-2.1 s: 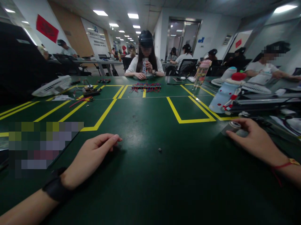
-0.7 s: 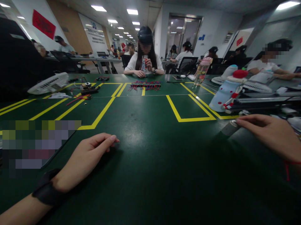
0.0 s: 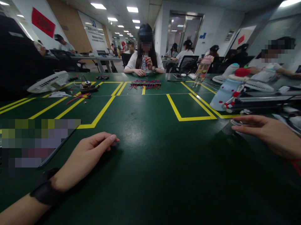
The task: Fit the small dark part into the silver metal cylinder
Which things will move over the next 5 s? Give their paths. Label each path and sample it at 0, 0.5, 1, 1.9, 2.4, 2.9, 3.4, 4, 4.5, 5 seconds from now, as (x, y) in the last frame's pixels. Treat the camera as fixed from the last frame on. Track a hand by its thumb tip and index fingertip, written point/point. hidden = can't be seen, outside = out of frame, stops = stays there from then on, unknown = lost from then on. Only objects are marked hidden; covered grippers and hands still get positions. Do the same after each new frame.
silver metal cylinder: (230, 128) (163, 144) (165, 143) (205, 127) (237, 128) (237, 128) (237, 128) (237, 128) (237, 128) (230, 128)
small dark part: hidden hidden (165, 139) (158, 149) (158, 149) hidden hidden hidden hidden hidden
left hand: (116, 137)/(119, 141) (116, 137)/(118, 142) (163, 138)/(165, 138) (127, 138)/(129, 138) (116, 137)/(118, 140) (113, 137)/(116, 141) (114, 139)/(117, 143) (115, 140)/(117, 144) stops
right hand: (235, 126)/(234, 120) (168, 148)/(164, 134) (164, 153)/(161, 137) (202, 131)/(203, 120) (207, 141)/(207, 126) (198, 130)/(194, 126) (242, 122)/(242, 121) (241, 124)/(239, 122) (242, 125)/(240, 123) (233, 128)/(236, 121)

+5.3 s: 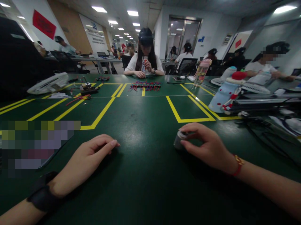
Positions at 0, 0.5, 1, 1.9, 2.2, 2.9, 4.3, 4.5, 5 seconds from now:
silver metal cylinder: (181, 140) (165, 144) (166, 144) (234, 132) (234, 132) (234, 132) (230, 132) (218, 128) (162, 146)
small dark part: hidden (165, 139) (162, 143) (158, 151) hidden hidden hidden hidden (163, 142)
left hand: (118, 143)/(118, 149) (146, 138)/(149, 134) (158, 147)/(160, 147) (113, 139)/(116, 142) (115, 140)/(116, 143) (117, 141)/(119, 146) (118, 143)/(120, 147) (120, 142)/(122, 148) (120, 142)/(122, 144)
right hand: (186, 142)/(183, 131) (165, 153)/(166, 130) (167, 153)/(165, 133) (218, 137)/(225, 118) (161, 154)/(159, 149) (240, 124)/(241, 124) (235, 131)/(237, 126) (221, 132)/(223, 123) (165, 154)/(162, 138)

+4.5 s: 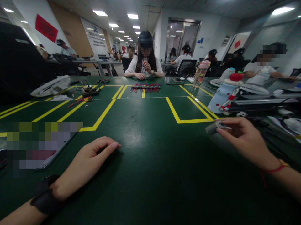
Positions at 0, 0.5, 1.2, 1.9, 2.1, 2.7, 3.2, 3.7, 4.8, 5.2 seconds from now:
silver metal cylinder: (215, 128) (161, 147) (165, 146) (201, 129) (227, 128) (226, 129) (226, 129) (226, 129) (159, 145) (161, 144)
small dark part: hidden (162, 142) (165, 140) (158, 150) (158, 150) hidden hidden hidden (159, 139) (157, 143)
left hand: (120, 143)/(122, 149) (121, 142)/(122, 145) (162, 137)/(164, 137) (129, 138)/(131, 138) (112, 135)/(115, 139) (116, 138)/(118, 142) (118, 139)/(119, 143) (119, 139)/(119, 144) (123, 140)/(124, 140) (162, 138)/(164, 138)
right hand: (219, 132)/(220, 124) (164, 154)/(161, 138) (165, 153)/(163, 136) (200, 132)/(200, 122) (222, 129)/(226, 122) (166, 143)/(164, 143) (233, 120)/(231, 121) (231, 122)/(232, 122) (161, 150)/(157, 136) (160, 152)/(159, 138)

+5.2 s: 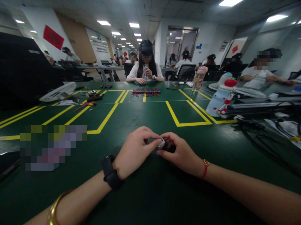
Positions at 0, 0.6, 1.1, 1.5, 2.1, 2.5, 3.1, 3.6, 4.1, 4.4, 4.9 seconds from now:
silver metal cylinder: (160, 145) (166, 141) (222, 129) (222, 129) (222, 129) (222, 129) (222, 129) (222, 129) (221, 129) (212, 124) (159, 109)
small dark part: (157, 144) (154, 149) stops
left hand: (161, 139)/(163, 140) (150, 147)/(151, 145) (113, 141)/(116, 143) (119, 145)/(120, 150) (120, 145)/(121, 151) stops
right hand: (160, 153)/(159, 140) (167, 145)/(167, 133) (216, 131)/(227, 118) (153, 152)/(151, 151) (228, 120)/(226, 119) (225, 121)/(223, 119) (227, 122)/(224, 119) (226, 122)/(224, 119) (225, 125)/(225, 119) (211, 123)/(212, 116) (155, 106)/(156, 101)

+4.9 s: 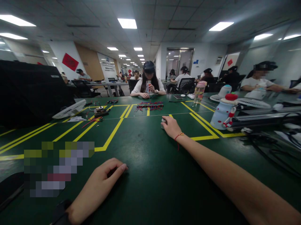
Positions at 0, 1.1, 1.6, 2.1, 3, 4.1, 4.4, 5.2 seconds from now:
silver metal cylinder: (163, 124) (163, 169) (165, 171) (242, 142) (238, 147) (243, 145) (202, 146) (163, 168)
small dark part: (160, 172) (160, 172) (160, 172) (160, 172) hidden hidden hidden (164, 162)
left hand: (126, 165)/(127, 173) (162, 160)/(164, 164) (159, 175)/(161, 174) (132, 161)/(135, 160) (127, 164)/(128, 166) (127, 164)/(129, 167) (128, 163)/(129, 166) (163, 163)/(166, 162)
right hand: (160, 121)/(160, 116) (163, 180)/(162, 161) (166, 181)/(162, 162) (234, 145)/(239, 136) (226, 139)/(222, 137) (246, 141)/(246, 138) (206, 149)/(204, 139) (165, 178)/(160, 163)

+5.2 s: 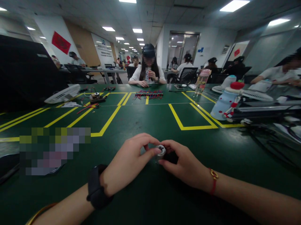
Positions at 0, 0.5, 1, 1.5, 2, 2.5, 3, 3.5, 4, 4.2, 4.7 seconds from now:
silver metal cylinder: (161, 153) (165, 153) (203, 136) (240, 138) (240, 138) (240, 138) (240, 138) (231, 134) (161, 156) (162, 156) (166, 154)
small dark part: (161, 149) (159, 154) (156, 160) (156, 160) hidden hidden hidden hidden (161, 152) (162, 151) hidden
left hand: (160, 149)/(163, 148) (156, 158)/(158, 158) (128, 148)/(130, 147) (116, 144)/(118, 145) (116, 145)/(117, 147) (111, 143)/(115, 146) (111, 144)/(115, 146) (116, 145)/(118, 147) (125, 150)/(127, 149) (153, 152)/(157, 146) (157, 159)/(158, 158)
right hand: (162, 163)/(157, 149) (167, 161)/(164, 149) (200, 139)/(201, 127) (216, 140)/(220, 126) (193, 139)/(192, 137) (250, 130)/(250, 129) (248, 128)/(250, 131) (229, 137)/(234, 129) (163, 166)/(159, 147) (163, 166)/(159, 148) (166, 162)/(164, 149)

